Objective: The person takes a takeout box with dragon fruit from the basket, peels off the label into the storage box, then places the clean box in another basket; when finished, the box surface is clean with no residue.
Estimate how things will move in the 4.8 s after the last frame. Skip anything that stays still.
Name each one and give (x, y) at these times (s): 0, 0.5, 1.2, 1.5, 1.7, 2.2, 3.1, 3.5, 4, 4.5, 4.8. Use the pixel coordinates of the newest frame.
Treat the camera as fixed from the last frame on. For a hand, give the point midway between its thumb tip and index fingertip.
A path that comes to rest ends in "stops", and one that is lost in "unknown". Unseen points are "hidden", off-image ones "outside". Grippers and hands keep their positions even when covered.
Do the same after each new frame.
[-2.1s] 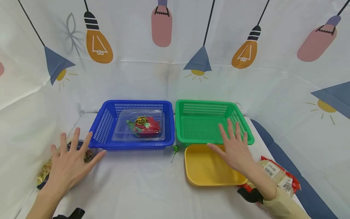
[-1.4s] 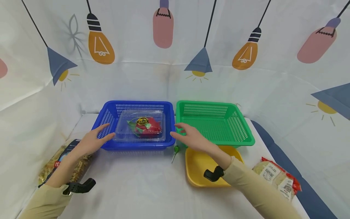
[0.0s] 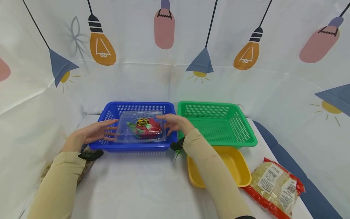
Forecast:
clear takeout box with dragon fruit: (141, 127) (140, 127) (137, 126) (138, 125) (139, 124) (140, 124) (138, 155) (136, 173) (138, 180) (139, 175) (139, 174)
round black and yellow label sticker: (143, 122) (141, 122) (140, 121) (140, 120) (142, 119) (142, 118) (142, 148) (140, 168) (141, 176) (142, 170) (142, 170)
left hand: (114, 121) (115, 123) (115, 120) (115, 119) (116, 119) (111, 115) (109, 144) (108, 161) (115, 169) (117, 162) (117, 162)
right hand: (159, 117) (159, 118) (159, 118) (160, 117) (162, 116) (166, 115) (166, 141) (165, 158) (164, 168) (164, 161) (165, 158)

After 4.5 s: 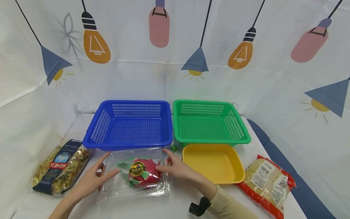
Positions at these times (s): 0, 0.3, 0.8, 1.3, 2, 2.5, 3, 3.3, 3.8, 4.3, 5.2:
round black and yellow label sticker: (137, 168) (137, 168) (138, 168) (139, 168) (139, 168) (139, 168) (140, 167) (141, 166) (146, 165) (159, 161) (190, 158)
right hand: (159, 160) (160, 156) (140, 169) (137, 169) (141, 169) (140, 170) (142, 166) (144, 165) (146, 168) (158, 163) (193, 158)

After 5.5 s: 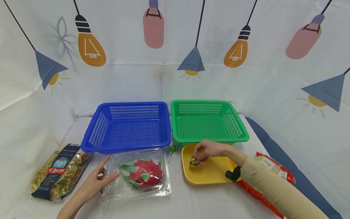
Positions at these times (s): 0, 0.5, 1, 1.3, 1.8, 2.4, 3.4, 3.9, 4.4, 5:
right hand: (197, 161) (197, 167) (193, 165) (193, 165) (192, 164) (201, 164) (186, 159) (165, 160) (160, 160) (167, 161)

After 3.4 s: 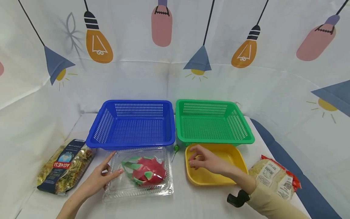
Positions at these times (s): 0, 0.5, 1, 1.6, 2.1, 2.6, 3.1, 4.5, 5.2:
clear takeout box with dragon fruit: (139, 172) (139, 172) (139, 173) (142, 176) (170, 157) (196, 133) (209, 121) (212, 126) (213, 126)
left hand: (116, 161) (116, 161) (116, 161) (118, 161) (142, 144) (170, 121) (183, 113) (192, 120) (195, 122)
right hand: (190, 159) (169, 159) (164, 159) (171, 161) (201, 144) (224, 125) (235, 112) (233, 120) (233, 122)

